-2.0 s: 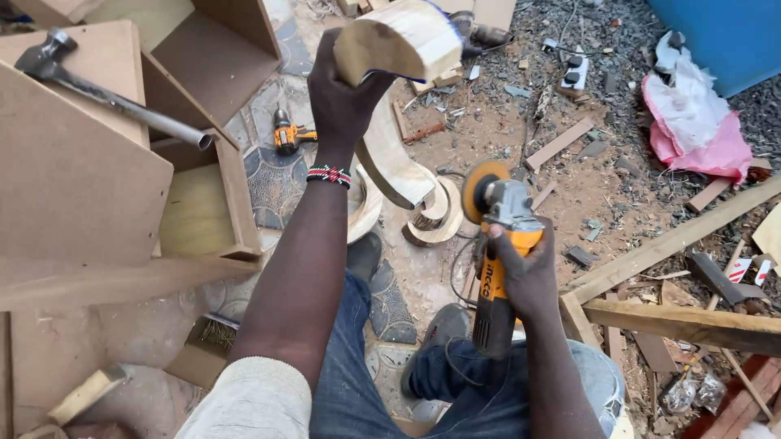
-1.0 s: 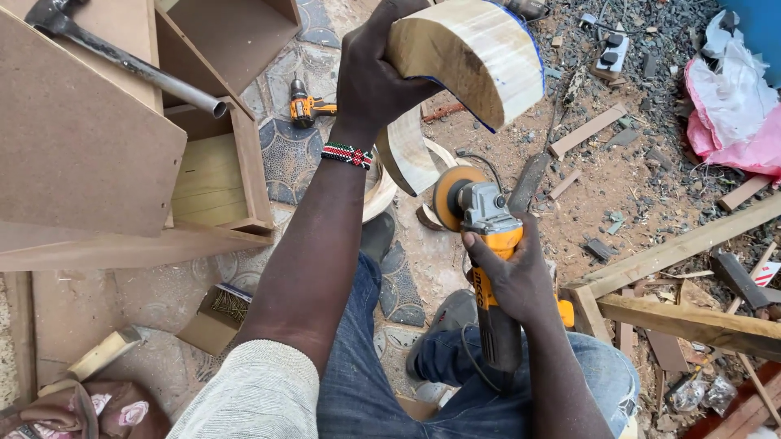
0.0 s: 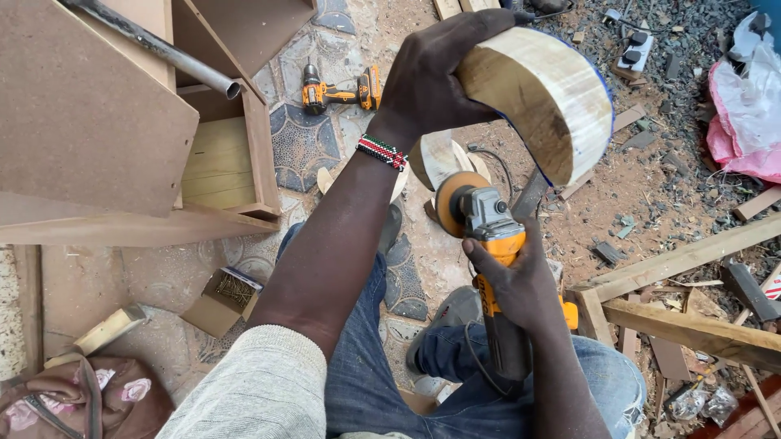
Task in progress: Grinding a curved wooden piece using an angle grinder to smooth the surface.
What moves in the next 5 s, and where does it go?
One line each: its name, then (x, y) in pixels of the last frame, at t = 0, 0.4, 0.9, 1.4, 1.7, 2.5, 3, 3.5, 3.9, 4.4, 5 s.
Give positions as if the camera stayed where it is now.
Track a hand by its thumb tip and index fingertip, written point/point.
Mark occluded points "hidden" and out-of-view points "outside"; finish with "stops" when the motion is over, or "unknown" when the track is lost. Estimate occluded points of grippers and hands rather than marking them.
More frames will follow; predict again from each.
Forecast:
curved wooden piece with blue edge marking: (512, 91) (514, 85) (512, 89) (447, 87) (431, 93) (436, 96) (434, 92) (433, 91) (426, 90) stops
orange angle grinder: (497, 268) (500, 264) (508, 263) (523, 263) (541, 254) (511, 254) (507, 255) (519, 256) (528, 253) (522, 253) (529, 250)
left hand: (514, 105)/(514, 20) (513, 93)/(504, 11) (518, 101)/(510, 20) (478, 62)/(444, 8) (470, 46)/(432, 18) (474, 48)/(436, 13) (468, 34)/(433, 9) (462, 34)/(429, 7) (448, 17)/(425, 4) (438, 8)/(421, 6) (436, 8)/(418, 9)
right hand: (468, 249)/(500, 226) (477, 250)/(506, 222) (486, 246)/(513, 225) (501, 245)/(525, 228) (526, 237)/(556, 220) (495, 242)/(525, 216) (488, 256)/(520, 224) (500, 245)/(536, 217) (513, 244)/(544, 217) (505, 247)/(540, 222) (509, 242)/(547, 218)

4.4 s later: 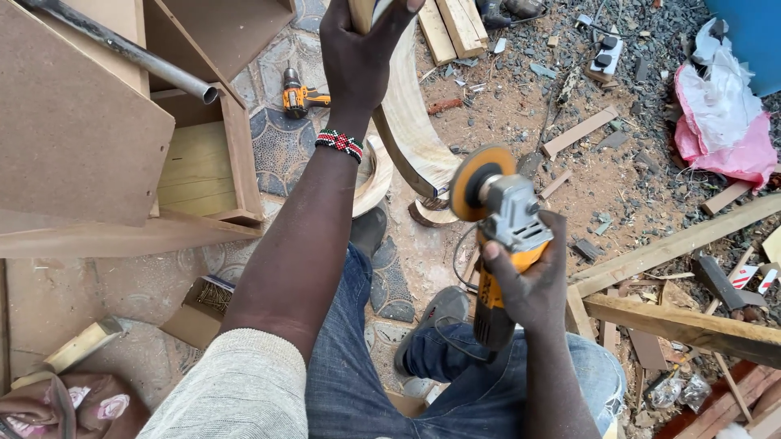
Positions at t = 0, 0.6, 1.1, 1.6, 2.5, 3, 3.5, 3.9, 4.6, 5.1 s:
curved wooden piece with blue edge marking: (400, 91) (402, 90) (399, 87) (396, 88) (393, 76) (397, 79) (394, 78) (393, 76) (365, 58) (368, 58)
orange angle grinder: (505, 250) (512, 247) (501, 253) (505, 248) (496, 247) (497, 251) (505, 254) (519, 250) (530, 249) (527, 249)
left hand: (408, 10)/(393, 9) (407, 11)/(390, 12) (403, 6)/(388, 3) (400, 6)/(386, 3) outside/(375, 14) outside/(386, 3) outside/(379, 8) outside/(379, 9) (320, 6)/(335, 9) (325, 0)/outside
right hand: (488, 245)/(522, 218) (492, 240)/(529, 214) (483, 248)/(519, 223) (487, 243)/(525, 219) (476, 253)/(516, 225) (478, 255)/(517, 225) (488, 249)/(519, 222) (525, 229)/(537, 215) (559, 219)/(550, 215) (557, 219)/(549, 214)

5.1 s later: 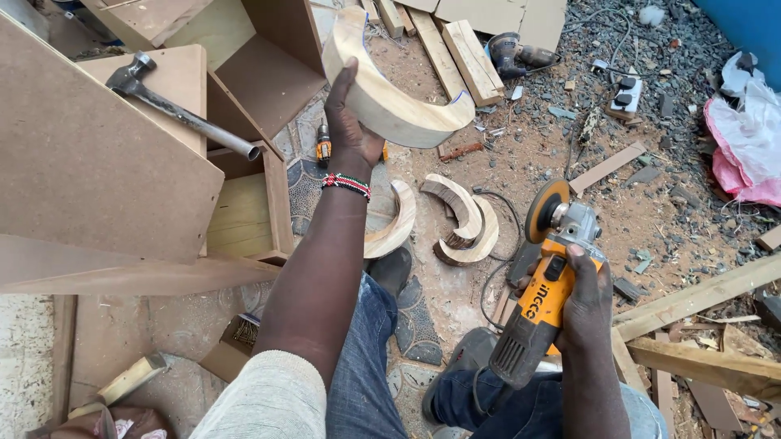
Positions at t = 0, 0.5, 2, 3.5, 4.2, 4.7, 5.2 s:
curved wooden piece with blue edge marking: (390, 110) (431, 86) (480, 190) (469, 191) (466, 179) stops
orange angle grinder: (549, 280) (540, 281) (542, 281) (531, 271) (529, 272) (541, 270) (532, 272)
left hand: (352, 67)/(362, 62) (439, 87)/(427, 79) (472, 131)/(487, 128) (479, 139)/(490, 138) (462, 123)/(472, 124) (460, 124)/(473, 127) (468, 126)/(477, 126)
right hand: (576, 249)/(570, 245) (583, 249)/(555, 241) (555, 254)/(569, 245) (506, 264)/(555, 246) (503, 266)/(552, 248) (523, 259)/(567, 247) (508, 266)/(559, 247)

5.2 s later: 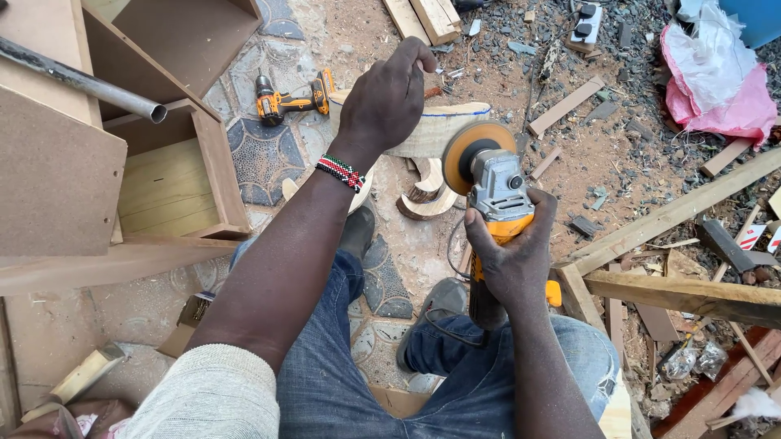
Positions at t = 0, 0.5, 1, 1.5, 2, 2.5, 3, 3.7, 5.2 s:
curved wooden piece with blue edge marking: (425, 130) (427, 132) (424, 132) (429, 136) (430, 142) (431, 148) (434, 152) (428, 142) (422, 130)
orange angle grinder: (494, 222) (495, 222) (504, 220) (506, 222) (505, 221) (502, 219) (506, 219) (513, 221) (510, 226)
left hand: (416, 66)/(426, 65) (418, 68)/(428, 67) (415, 67)/(427, 67) (420, 73)/(432, 70) (427, 77)/(433, 74) (434, 81)/(441, 82) (439, 86)/(446, 84) (420, 76)/(435, 78) (407, 65)/(426, 67)
right hand: (470, 218)/(521, 193) (472, 215)/(518, 193) (484, 208)/(529, 193) (485, 208)/(532, 192) (484, 206)/(531, 193) (481, 207)/(529, 192) (484, 208)/(532, 192) (502, 202)/(542, 191) (501, 209)/(536, 199)

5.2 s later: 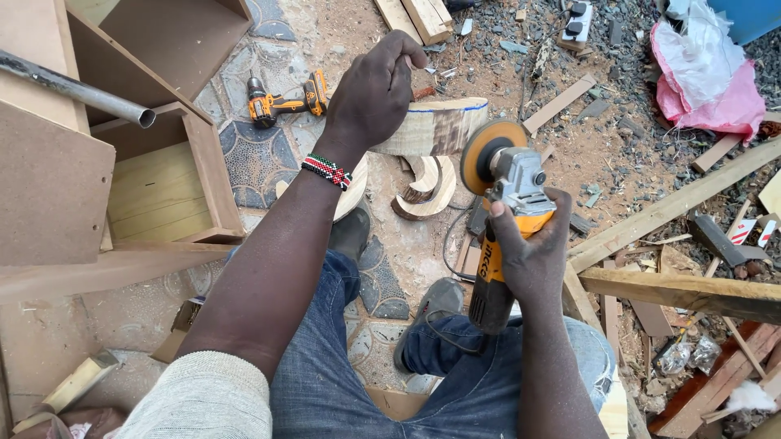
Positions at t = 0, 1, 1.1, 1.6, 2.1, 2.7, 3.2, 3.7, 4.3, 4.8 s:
curved wooden piece with blue edge marking: (415, 129) (424, 138) (424, 142) (423, 147) (425, 147) (421, 144) (421, 144) (420, 144) (427, 144) (424, 135)
left hand: (399, 64)/(417, 66) (410, 75)/(428, 77) (415, 76)/(429, 81) (423, 78)/(433, 85) (426, 81)/(437, 87) (413, 81)/(428, 84) (416, 78)/(431, 79) (415, 74)/(429, 75) (424, 79)/(436, 77) (413, 68)/(428, 66)
right hand: (496, 207)/(530, 196) (501, 203)/(535, 192) (490, 207)/(528, 193) (496, 207)/(533, 192) (497, 205)/(533, 192) (510, 197)/(541, 188) (490, 205)/(536, 190) (488, 204)/(534, 188) (478, 210)/(529, 188) (485, 211)/(532, 192)

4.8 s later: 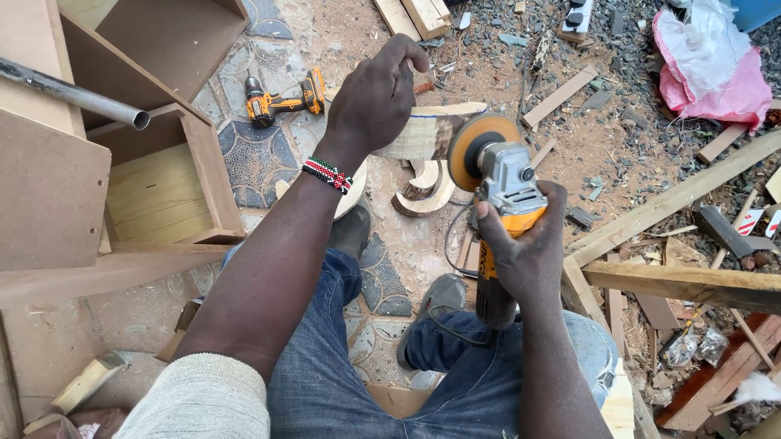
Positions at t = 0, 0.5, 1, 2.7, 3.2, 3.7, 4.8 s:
curved wooden piece with blue edge marking: (417, 134) (407, 126) (391, 127) (482, 248) (505, 269) (468, 282) (501, 299)
orange angle grinder: (502, 219) (510, 224) (523, 228) (615, 275) hidden hidden outside
left hand: (405, 68)/(419, 65) (382, 60)/(402, 59) (404, 61)/(393, 95) (473, 193)/(490, 216) (478, 206)/(528, 217) (440, 231)/(490, 253) (478, 276)/(490, 259)
right hand: (480, 209)/(528, 188) (506, 201)/(533, 189) (549, 191)/(549, 186) (688, 259)/(667, 236) unknown

